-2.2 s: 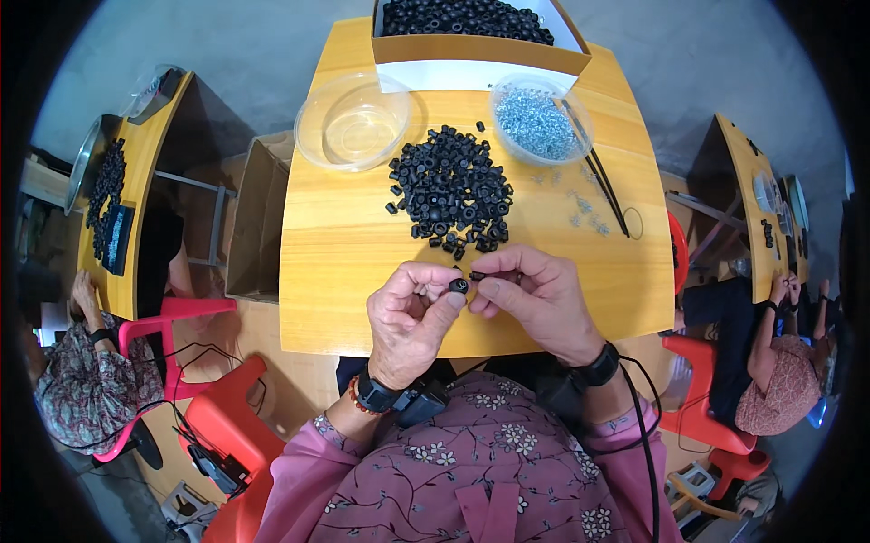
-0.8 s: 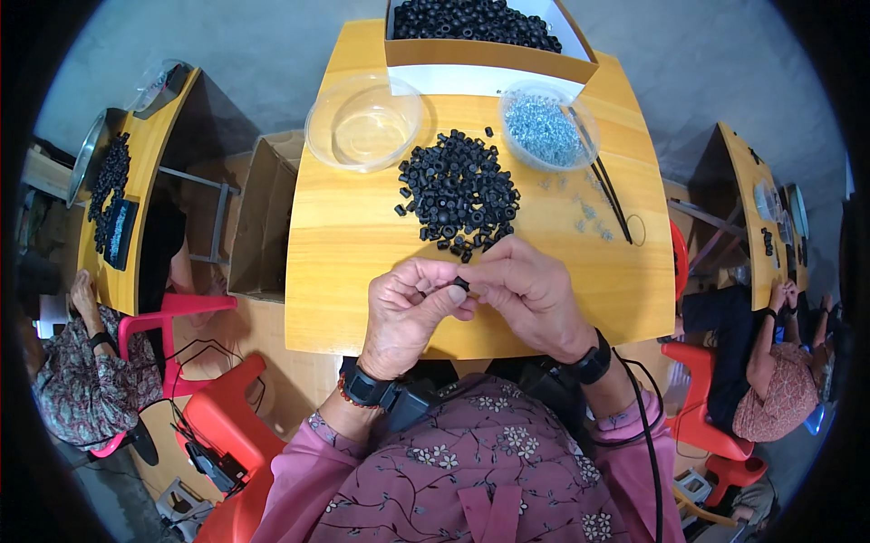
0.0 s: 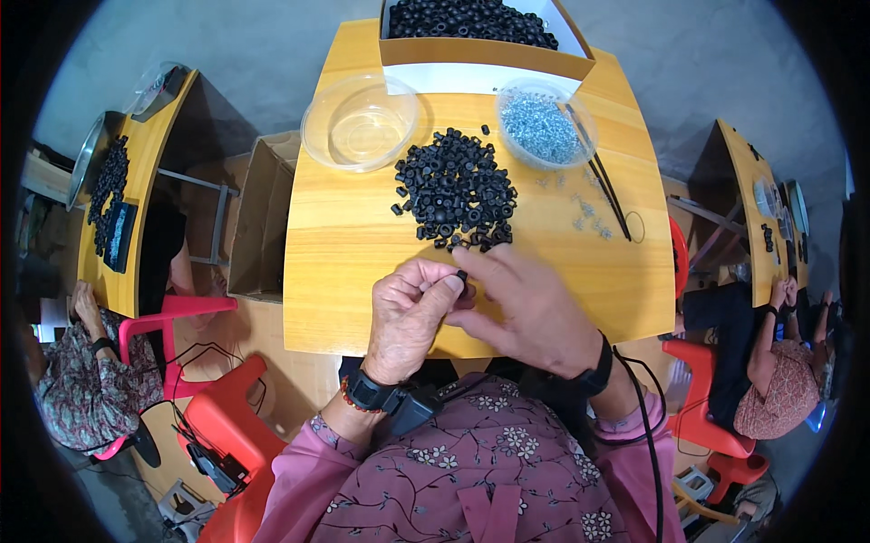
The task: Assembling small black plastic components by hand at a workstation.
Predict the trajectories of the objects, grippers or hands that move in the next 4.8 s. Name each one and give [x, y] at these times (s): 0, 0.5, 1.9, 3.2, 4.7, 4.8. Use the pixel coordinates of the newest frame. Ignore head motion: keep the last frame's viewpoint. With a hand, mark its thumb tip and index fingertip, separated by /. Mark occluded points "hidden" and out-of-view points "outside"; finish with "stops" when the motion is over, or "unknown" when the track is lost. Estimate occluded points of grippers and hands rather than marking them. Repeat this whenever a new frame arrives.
left hand: [452, 278]/[459, 276] [449, 279]/[454, 274] [459, 291]/[455, 275] stops
right hand: [463, 309]/[463, 254] [461, 306]/[465, 261] [484, 281]/[481, 268] [484, 288]/[464, 275] [489, 284]/[477, 278] [489, 285]/[479, 279]

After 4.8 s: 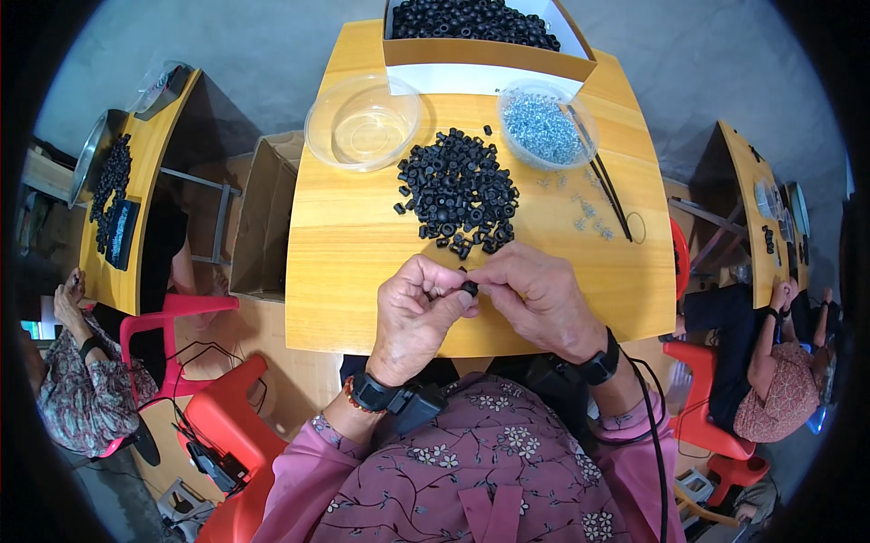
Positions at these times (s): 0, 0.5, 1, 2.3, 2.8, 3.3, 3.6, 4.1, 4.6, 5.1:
black plastic housing: [468, 289] [468, 287] [463, 283] [460, 280] [467, 283] [459, 276] [453, 274] [455, 275] [458, 272] [241, 244]
small black plastic plunger: [474, 286] [471, 283] [467, 280] hidden hidden hidden hidden hidden [465, 268] hidden
left hand: [464, 293]/[457, 285] [465, 295]/[460, 294] [461, 290]/[453, 284] [457, 281]/[440, 266] [463, 287]/[463, 291] [453, 280]/[456, 281] [450, 278]/[454, 278] [451, 280]/[452, 278] [450, 274]/[452, 274] [223, 248]/[244, 231]
right hand: [490, 284]/[480, 277] [484, 285]/[477, 278] [478, 280]/[470, 273] [459, 308]/[470, 285] [463, 303]/[478, 273] [451, 299]/[466, 279] [451, 293]/[468, 276] [454, 293]/[468, 275] [463, 289]/[468, 247] [508, 304]/[513, 285]

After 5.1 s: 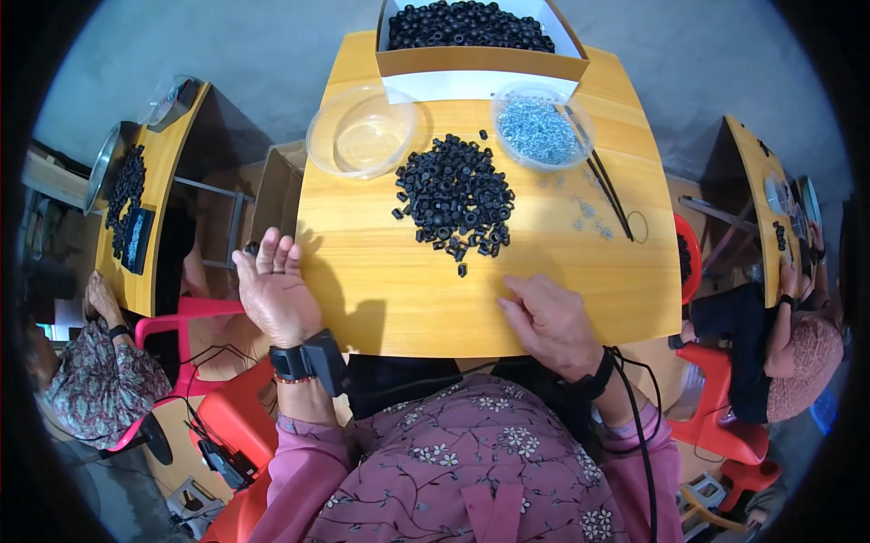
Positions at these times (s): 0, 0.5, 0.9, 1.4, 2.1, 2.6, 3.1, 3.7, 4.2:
black plastic housing: hidden hidden [436, 238] [436, 244] [438, 235] [436, 231] [422, 229] [464, 277] [472, 274]
left hand: [234, 253]/[254, 237] [423, 273]/[423, 266] [430, 249]/[434, 227] [438, 253]/[440, 233] [432, 238]/[429, 234] [427, 234]/[427, 234] [420, 232]/[415, 228] [457, 274]/[474, 260] [480, 286]/[476, 266]
right hand: [506, 305]/[510, 287] [505, 303]/[508, 289] [503, 305]/[507, 290] [488, 297]/[494, 278] [580, 206]/[582, 192] [567, 201]/[574, 202] [532, 283]/[534, 280] [492, 284]/[477, 270] [495, 275]/[492, 269]

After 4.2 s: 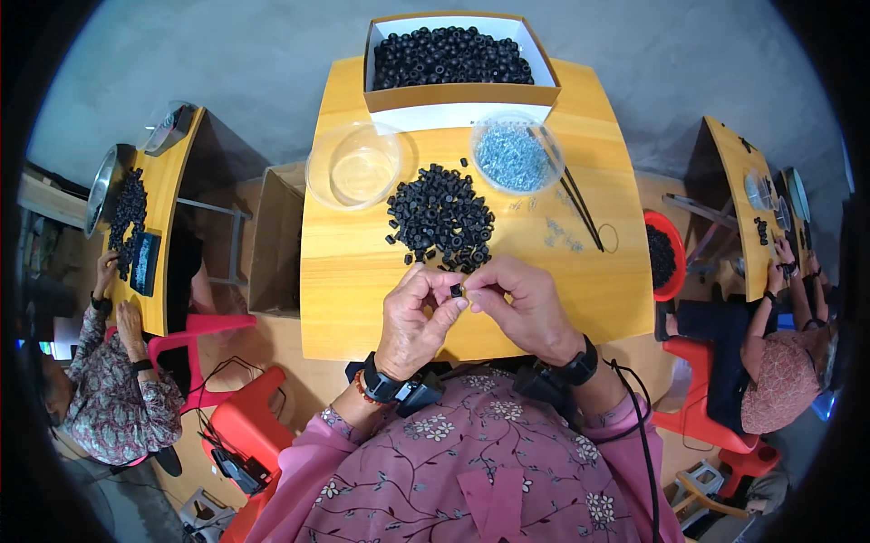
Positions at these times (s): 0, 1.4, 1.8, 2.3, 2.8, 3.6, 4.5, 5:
black plastic housing: [457, 291] [447, 302] [441, 303] [424, 297] [429, 295] [456, 293] stops
small black plastic plunger: [452, 284] [452, 284] [452, 284] [455, 284] [466, 301] [474, 289] [459, 286] hidden
tiny metal spring: [464, 289] [448, 301] [442, 302] [425, 295] [429, 293] hidden hidden hidden
left hand: [464, 300]/[460, 284] [451, 315]/[439, 297] [447, 315]/[434, 297] [433, 306]/[419, 293] [438, 307]/[427, 291] [459, 305]/[451, 284] stops
right hand: [475, 292]/[472, 287] [467, 306]/[456, 291] [475, 303]/[465, 288] [459, 298]/[465, 287] [467, 311]/[469, 297] [481, 294]/[473, 282] [472, 290]/[461, 278] [471, 294]/[456, 281]

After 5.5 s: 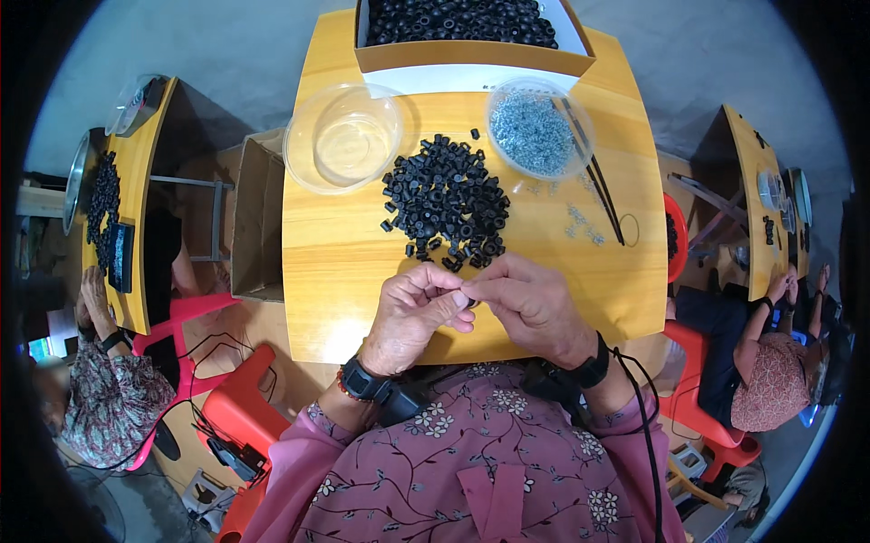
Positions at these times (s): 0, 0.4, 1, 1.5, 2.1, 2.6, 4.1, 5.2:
black plastic housing: [468, 301] [470, 303] [470, 304] [469, 300] [469, 294] [461, 284] hidden hidden
left hand: [459, 293]/[461, 287] [458, 295]/[460, 289] [461, 302]/[463, 291] [462, 295]/[463, 283] [458, 292]/[453, 286] [455, 285]/[449, 283] [313, 245]/[310, 231] [467, 298]/[464, 287]
right hand: [494, 295]/[468, 289] [489, 297]/[469, 291] [478, 304]/[469, 293] [458, 322]/[470, 279] [468, 315]/[473, 278] [461, 303]/[468, 271] [503, 265]/[489, 247] [500, 294]/[502, 281]

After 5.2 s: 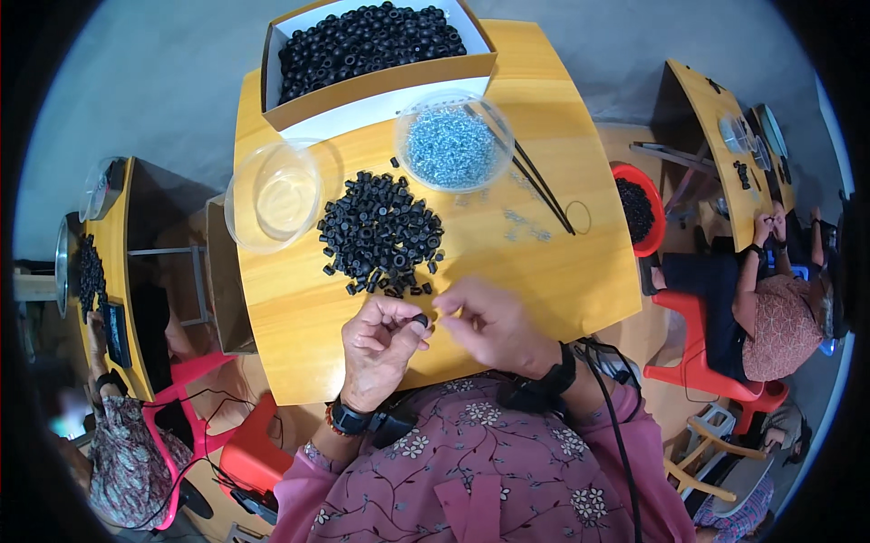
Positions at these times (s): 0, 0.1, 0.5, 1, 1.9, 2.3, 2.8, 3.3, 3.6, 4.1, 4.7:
tiny metal springs: [534, 233] [534, 233] [512, 235] [530, 223] [552, 232] [533, 231] [524, 227] [520, 228] [534, 231] [529, 235] [536, 235]
right hand: [448, 313]/[446, 301] [485, 278]/[486, 266] [516, 244]/[521, 239] [539, 234]/[538, 224] [552, 236]/[557, 214] [537, 237]/[542, 226] [535, 234]/[537, 226] [527, 236]/[530, 227] [543, 228]/[544, 216] [535, 243]/[541, 234] [545, 240]/[548, 235]

